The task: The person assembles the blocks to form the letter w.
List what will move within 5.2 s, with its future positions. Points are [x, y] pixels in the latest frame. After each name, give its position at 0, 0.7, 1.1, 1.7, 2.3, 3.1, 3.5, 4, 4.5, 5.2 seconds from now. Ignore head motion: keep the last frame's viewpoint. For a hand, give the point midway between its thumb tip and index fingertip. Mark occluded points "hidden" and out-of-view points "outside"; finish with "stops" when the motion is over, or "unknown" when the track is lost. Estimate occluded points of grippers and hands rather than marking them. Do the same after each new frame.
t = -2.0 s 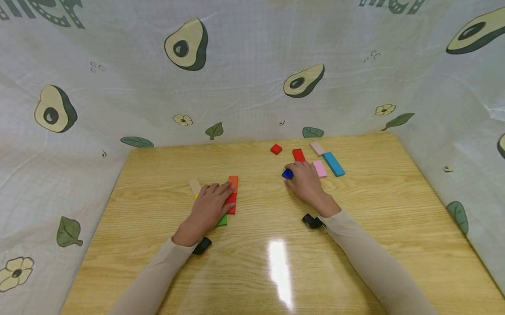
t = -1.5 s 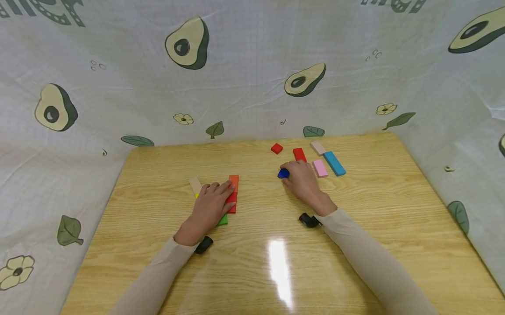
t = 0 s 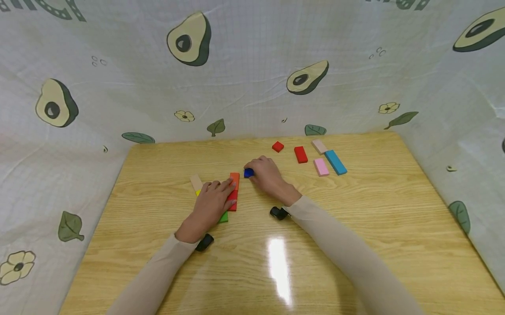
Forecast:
red rectangular block: [301, 154] [301, 154] [301, 154] [301, 154] [301, 154] [300, 155] [296, 161] [275, 172] [262, 181] [256, 182]
right hand: [247, 174] [243, 172] [245, 171] [279, 163] [302, 158] [302, 156] [296, 161] [275, 174] [262, 182] [255, 183]

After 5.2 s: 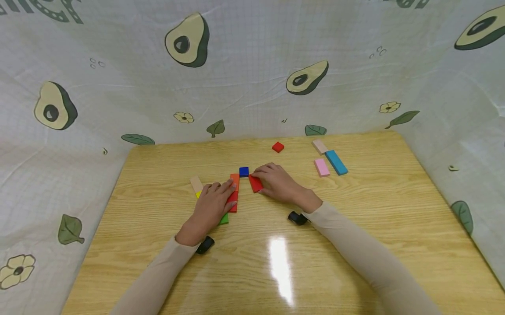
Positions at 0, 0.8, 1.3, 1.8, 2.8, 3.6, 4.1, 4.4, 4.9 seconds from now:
pink rectangular block: [322, 167] [322, 167] [321, 168] [321, 169] [298, 183] [269, 205] [263, 205] stops
right hand: [256, 184] [285, 175] [310, 171] [319, 169] [296, 185] [265, 210] [259, 209] stops

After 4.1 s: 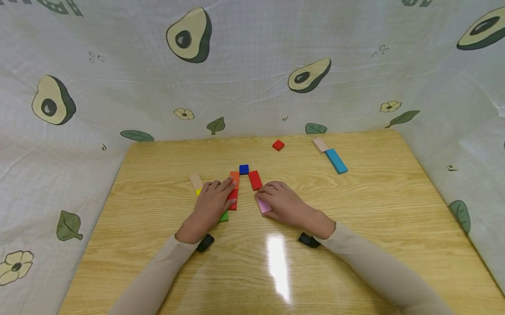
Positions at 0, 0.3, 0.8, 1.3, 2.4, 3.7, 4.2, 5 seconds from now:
small red square block: [279, 145] [279, 145] [279, 145] [279, 145] [279, 145] [278, 146] [278, 149] [278, 179]
right hand: [259, 207] [260, 207] [260, 205] [261, 204] [286, 166] [280, 147] [279, 150] [278, 182]

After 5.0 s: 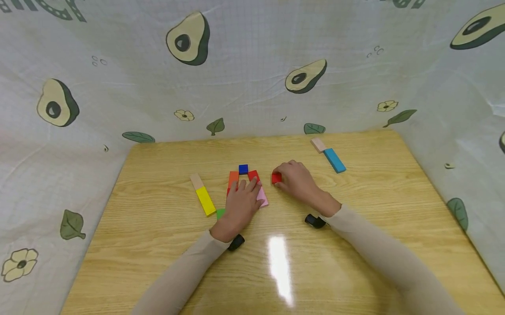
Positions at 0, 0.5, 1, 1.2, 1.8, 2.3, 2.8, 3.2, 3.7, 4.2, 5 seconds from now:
small red square block: [276, 179] [277, 199] [275, 206] stops
long light blue block: [335, 160] [335, 160] [335, 160] [335, 160] [335, 160] [335, 160] [335, 160] [333, 160] [331, 162] [330, 162] [312, 175]
right hand: [276, 181] [278, 204] [275, 210] [275, 210] [275, 210] [295, 189] [329, 168] [336, 167] [335, 165] [332, 162] [314, 176]

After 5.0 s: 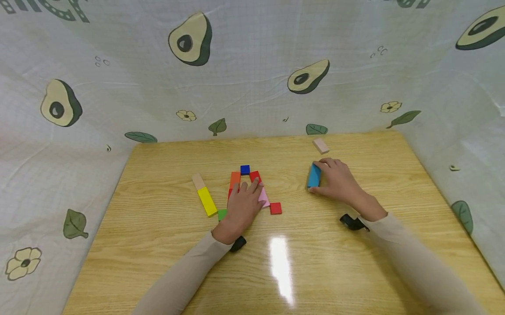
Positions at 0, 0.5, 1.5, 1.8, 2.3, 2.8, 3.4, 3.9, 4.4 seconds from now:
long light blue block: [314, 176] [294, 189] [287, 191] stops
right hand: [316, 177] [295, 189] [287, 192] [286, 192] [286, 193] [301, 175] [319, 155] [324, 152] [324, 149]

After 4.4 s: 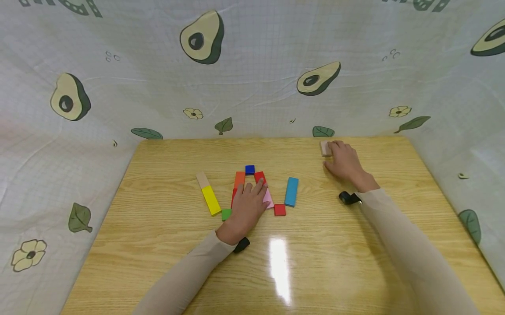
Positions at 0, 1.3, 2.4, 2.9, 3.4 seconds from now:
short pale wooden block: [325, 149] [304, 162] [295, 168] stops
right hand: [330, 151] [308, 161] [299, 167] stops

